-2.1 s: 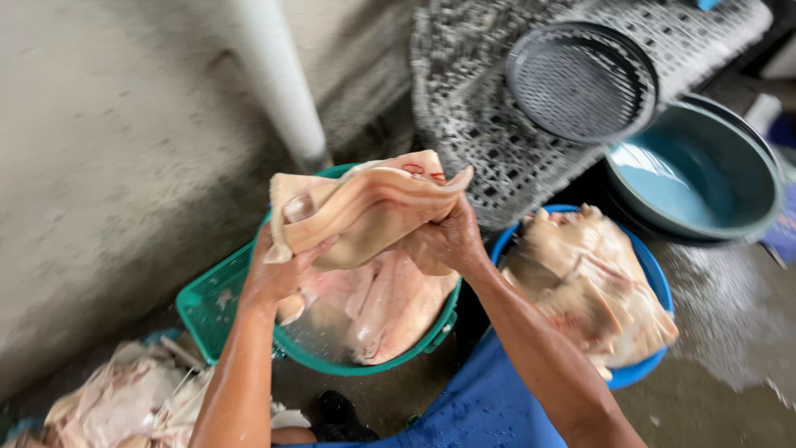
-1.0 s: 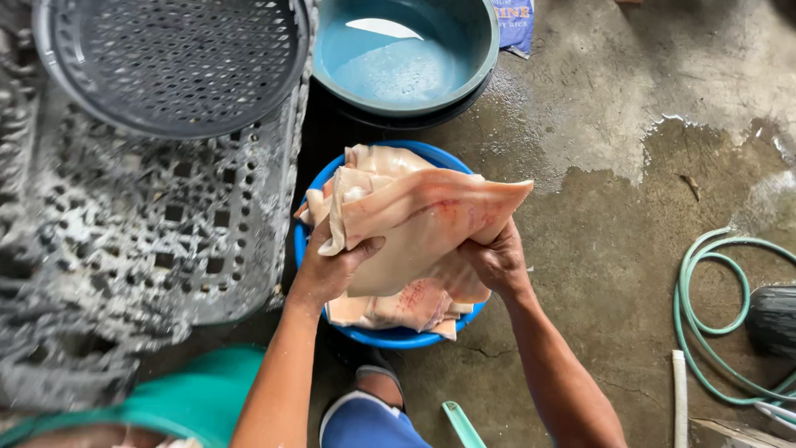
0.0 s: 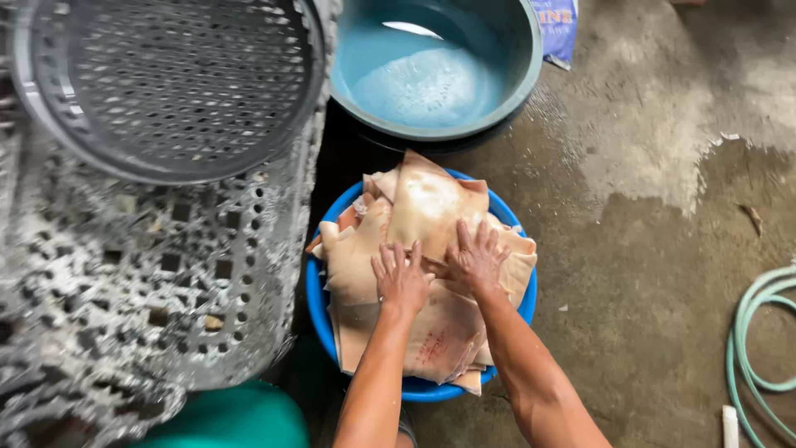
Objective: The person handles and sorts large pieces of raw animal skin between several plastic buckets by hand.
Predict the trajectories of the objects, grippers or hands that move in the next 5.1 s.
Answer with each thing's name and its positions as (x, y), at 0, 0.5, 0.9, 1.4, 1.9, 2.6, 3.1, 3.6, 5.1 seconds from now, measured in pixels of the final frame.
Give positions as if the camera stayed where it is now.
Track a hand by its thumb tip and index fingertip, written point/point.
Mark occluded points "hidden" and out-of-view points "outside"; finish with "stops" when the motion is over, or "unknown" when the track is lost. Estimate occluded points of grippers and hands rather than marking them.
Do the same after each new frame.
left hand: (431, 273)/(416, 239) (307, 346)/(266, 295) outside outside outside outside outside outside outside
right hand: (448, 245)/(462, 217) (318, 327)/(335, 259) outside outside outside outside outside outside outside

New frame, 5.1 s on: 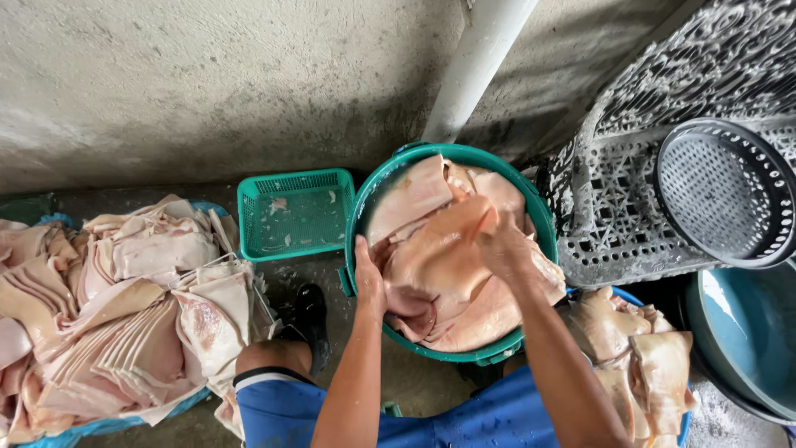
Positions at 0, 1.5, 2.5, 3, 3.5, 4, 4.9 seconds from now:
large tan pig skin: (438, 255) (411, 257) (416, 293) (412, 285) (401, 268) (439, 236) (456, 251)
left hand: (371, 239)/(391, 237) (389, 258)/(361, 248) (390, 242)/(379, 233) (385, 247)/(381, 234) (386, 236)/(353, 234) (398, 241)/(375, 229) (422, 237)/(401, 236)
right hand: (480, 232)/(501, 212) (418, 302)/(406, 290) (407, 267)/(403, 248) (398, 243)/(408, 211) (385, 261)/(392, 232) (448, 188)/(455, 164) (467, 202)/(475, 187)

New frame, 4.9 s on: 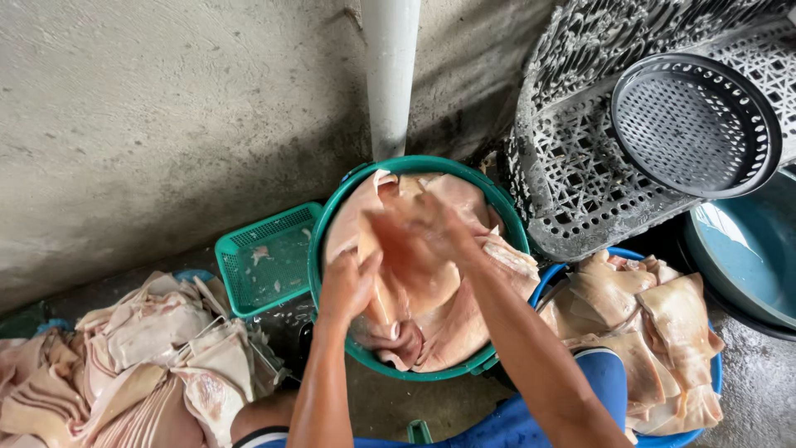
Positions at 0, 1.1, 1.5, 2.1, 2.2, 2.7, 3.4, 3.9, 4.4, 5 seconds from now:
large tan pig skin: (410, 259) (453, 188) stops
pink pig skin with red marks: hidden (389, 311) (386, 265) (392, 289) (391, 296) (392, 308) (372, 246) (386, 272) (387, 277) (375, 261)
left hand: (380, 250)/(364, 253) (360, 290)/(341, 261) (366, 259)/(364, 244) (365, 263)/(356, 276) (350, 262)/(362, 270) (354, 267)/(358, 261) (310, 281)/(352, 262) (377, 288)/(366, 278) (350, 286)/(362, 284) (380, 295)/(373, 280)
right hand: (420, 204)/(431, 184) (374, 272)/(372, 263) (401, 234)/(394, 207) (383, 293)/(374, 268) (384, 268)/(384, 242) (378, 290)/(368, 273) (392, 321)/(383, 308) (352, 237)/(365, 205) (353, 257)/(354, 225) (352, 283)/(364, 227)

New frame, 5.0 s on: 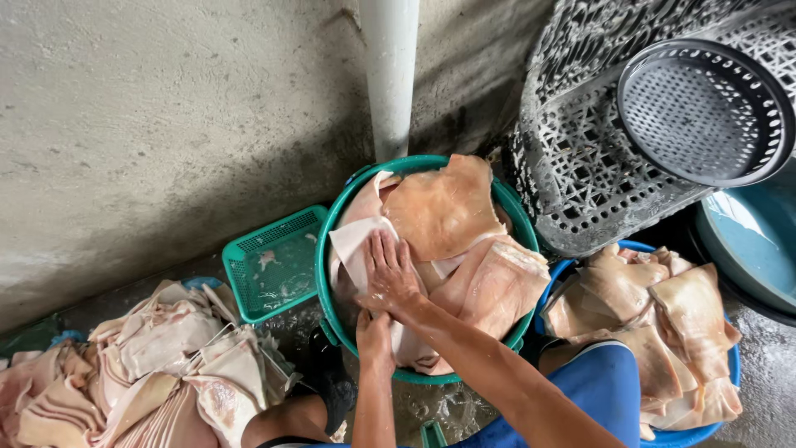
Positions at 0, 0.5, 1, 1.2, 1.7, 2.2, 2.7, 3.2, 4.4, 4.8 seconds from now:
pink pig skin with red marks: (379, 274) (378, 229) (463, 210) (449, 210) stops
pale pink pig skin: (366, 199) (366, 199) (366, 199) (373, 212) (346, 218) (399, 290) (414, 290) (410, 290) (396, 310) (395, 304)
left hand: (387, 306)/(380, 291) (394, 273)/(394, 249) (413, 260)/(409, 212) (368, 245)/(357, 214) (334, 210)/(325, 217) (431, 334)/(432, 313) (376, 285)/(374, 281) (373, 274)/(361, 281) (375, 290)/(361, 282) (353, 292)/(370, 287)
right hand: (358, 296)/(366, 239) (376, 215)/(380, 208) (507, 212)/(519, 202) (490, 235)/(489, 224) (436, 258)/(431, 241) (417, 288)/(425, 244) (393, 305)/(381, 268) (380, 329)/(370, 313) (400, 333)/(391, 315) (378, 316)/(355, 296)

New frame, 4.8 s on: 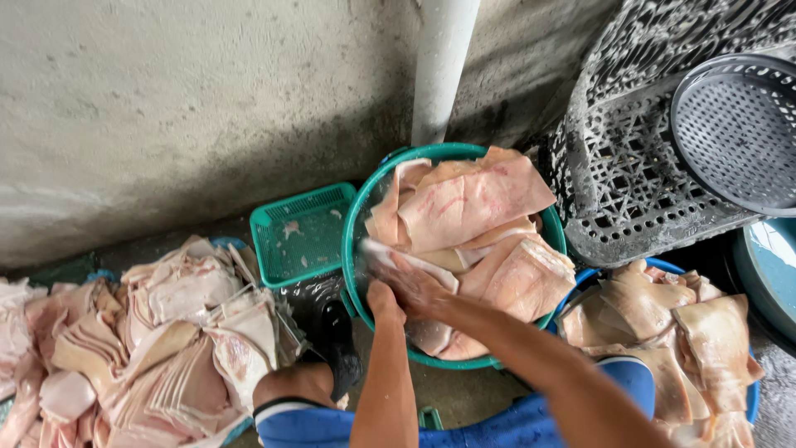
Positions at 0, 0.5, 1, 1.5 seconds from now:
right hand: (392, 300)/(370, 277) (391, 272)/(375, 240) (396, 297)/(370, 272) (391, 287)/(380, 251)

